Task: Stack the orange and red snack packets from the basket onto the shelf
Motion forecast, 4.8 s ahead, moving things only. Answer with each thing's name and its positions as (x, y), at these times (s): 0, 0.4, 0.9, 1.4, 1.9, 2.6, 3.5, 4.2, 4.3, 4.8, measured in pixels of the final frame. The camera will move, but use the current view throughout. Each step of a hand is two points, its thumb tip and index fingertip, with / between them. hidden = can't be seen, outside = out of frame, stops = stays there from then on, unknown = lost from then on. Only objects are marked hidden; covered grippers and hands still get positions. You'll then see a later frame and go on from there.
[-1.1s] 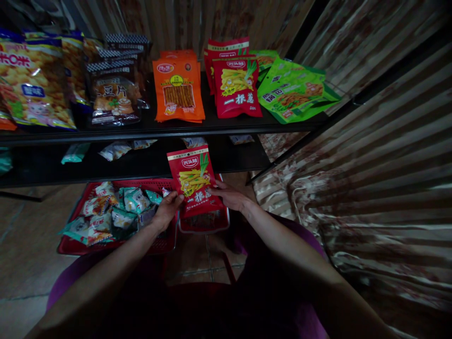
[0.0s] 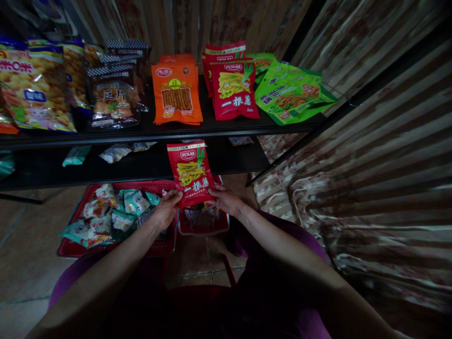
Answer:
red snack packet with yellow sticks picture: (191, 174) (193, 171) (192, 172) (196, 175) (189, 181) (195, 185) (195, 188) (199, 178) (197, 177) (183, 186)
left hand: (184, 194)/(180, 194) (190, 199)/(186, 197) (190, 199)/(182, 197) (182, 199)/(179, 195) (186, 201)/(183, 196) (192, 205)/(191, 199) (182, 189)/(181, 190) (195, 195)/(193, 185) (195, 194)/(192, 181) (183, 191)/(186, 188)
right hand: (207, 190)/(207, 187) (209, 189)/(210, 187) (208, 190)/(209, 186) (209, 188)/(208, 187) (209, 191)/(207, 190) (209, 189)/(205, 190) (207, 189)/(203, 192) (210, 183)/(205, 184) (206, 187)/(201, 182) (194, 213)/(187, 196)

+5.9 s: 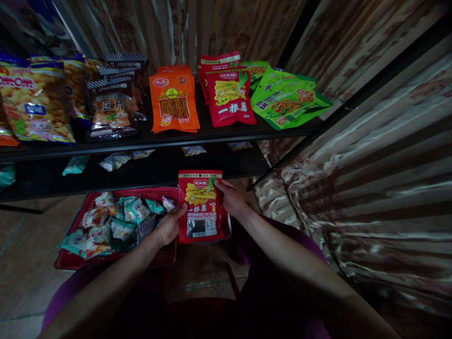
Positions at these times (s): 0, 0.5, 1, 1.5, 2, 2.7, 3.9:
red snack packet with yellow sticks picture: (201, 205) (189, 195) (190, 194) (187, 192) (187, 193) (184, 190) (194, 189)
left hand: (189, 204)/(194, 203) (178, 194)/(186, 195) (181, 198)/(183, 195) (177, 197)/(178, 195) (177, 196)/(179, 194) (178, 191)/(182, 190) (189, 208)/(187, 198)
right hand: (214, 181)/(213, 180) (205, 196)/(205, 192) (207, 194)/(207, 190) (205, 198)/(204, 199) (209, 195)/(205, 192) (199, 207)/(192, 194) (207, 195)/(205, 189)

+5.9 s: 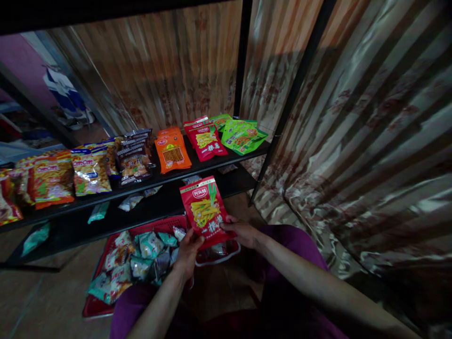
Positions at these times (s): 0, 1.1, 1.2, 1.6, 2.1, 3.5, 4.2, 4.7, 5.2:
red snack packet with yellow sticks picture: (206, 212) (215, 188) (216, 187) (220, 182) (216, 174) (207, 135) stops
left hand: (204, 234)/(200, 224) (210, 212)/(205, 209) (211, 210)/(208, 208) (216, 203)/(213, 202) (210, 196)/(206, 198) (202, 150)/(200, 152) (212, 148)/(202, 140) stops
right hand: (219, 225)/(215, 220) (230, 201)/(225, 197) (231, 199)/(226, 196) (236, 190)/(231, 190) (232, 184)/(227, 184) (219, 141)/(216, 142) (220, 144)/(216, 143) (216, 134)/(217, 135) (210, 130)/(214, 127)

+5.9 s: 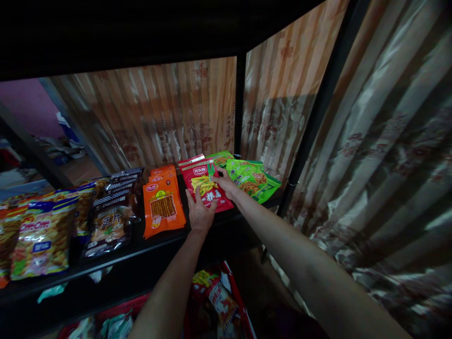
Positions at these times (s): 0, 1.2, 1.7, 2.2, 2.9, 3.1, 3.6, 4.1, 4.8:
left hand: (213, 200)/(197, 186) (209, 199)/(194, 187) (211, 200)/(196, 188) (211, 199)/(197, 188) (212, 207)/(202, 194) (213, 207)/(201, 194) (212, 202)/(201, 188) (211, 207)/(204, 193) (206, 211)/(204, 198)
right hand: (211, 177)/(215, 169) (210, 176)/(215, 173) (213, 192)/(217, 179) (214, 190)/(214, 180) (216, 200)/(215, 188) (216, 201)/(211, 187) (214, 195)/(211, 184) (215, 197)/(212, 187) (215, 200)/(212, 190)

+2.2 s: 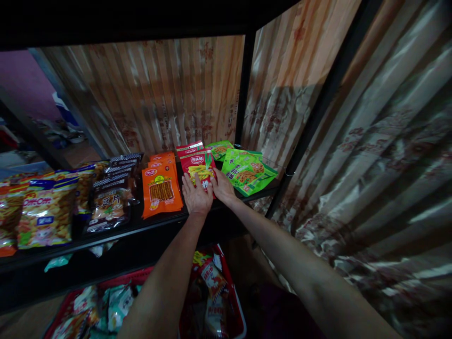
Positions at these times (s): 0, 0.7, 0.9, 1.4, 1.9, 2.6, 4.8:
red snack packet with yellow sticks picture: (200, 259) (200, 259) (200, 259) (200, 259) (200, 259) (200, 259) (189, 283)
left hand: (209, 185)/(195, 174) (209, 193)/(200, 180) (210, 193)/(199, 180) (209, 188)/(199, 175) (208, 193)/(202, 179) (203, 197)/(202, 184) (176, 288)/(181, 287)
right hand: (212, 177)/(212, 168) (213, 187)/(214, 175) (213, 188)/(210, 174) (212, 182)/(210, 172) (212, 184)/(211, 175) (212, 187)/(210, 177) (207, 255)/(204, 266)

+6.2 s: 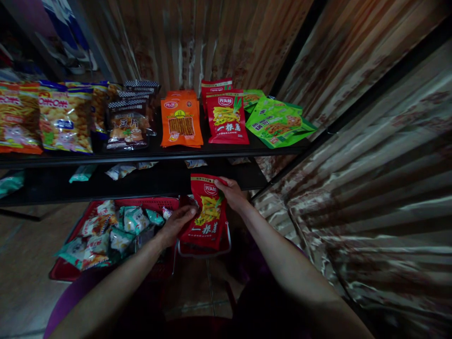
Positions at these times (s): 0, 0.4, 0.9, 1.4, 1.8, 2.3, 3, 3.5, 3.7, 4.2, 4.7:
red snack packet with yellow sticks picture: (208, 211) (212, 204) (209, 202) (202, 195) (200, 196) (190, 201) (193, 205) (194, 209) (192, 208) (191, 204) (200, 195)
left hand: (196, 210)/(199, 210) (198, 214)/(195, 216) (191, 213)/(186, 217) (187, 212)/(181, 214) (186, 211)/(181, 213) (186, 207)/(182, 207) (180, 198)/(180, 199) (180, 198)/(180, 199) (177, 197)/(178, 197) (175, 192)/(177, 193) (191, 213)/(187, 213)
right hand: (214, 181)/(212, 182) (221, 178)/(219, 177) (225, 180)/(224, 179) (218, 192)/(215, 188) (211, 204)/(208, 198) (205, 200)/(202, 200) (203, 191)/(203, 190) (205, 190)/(204, 190) (205, 197)/(203, 197) (207, 202)/(206, 203) (212, 196)/(211, 197)

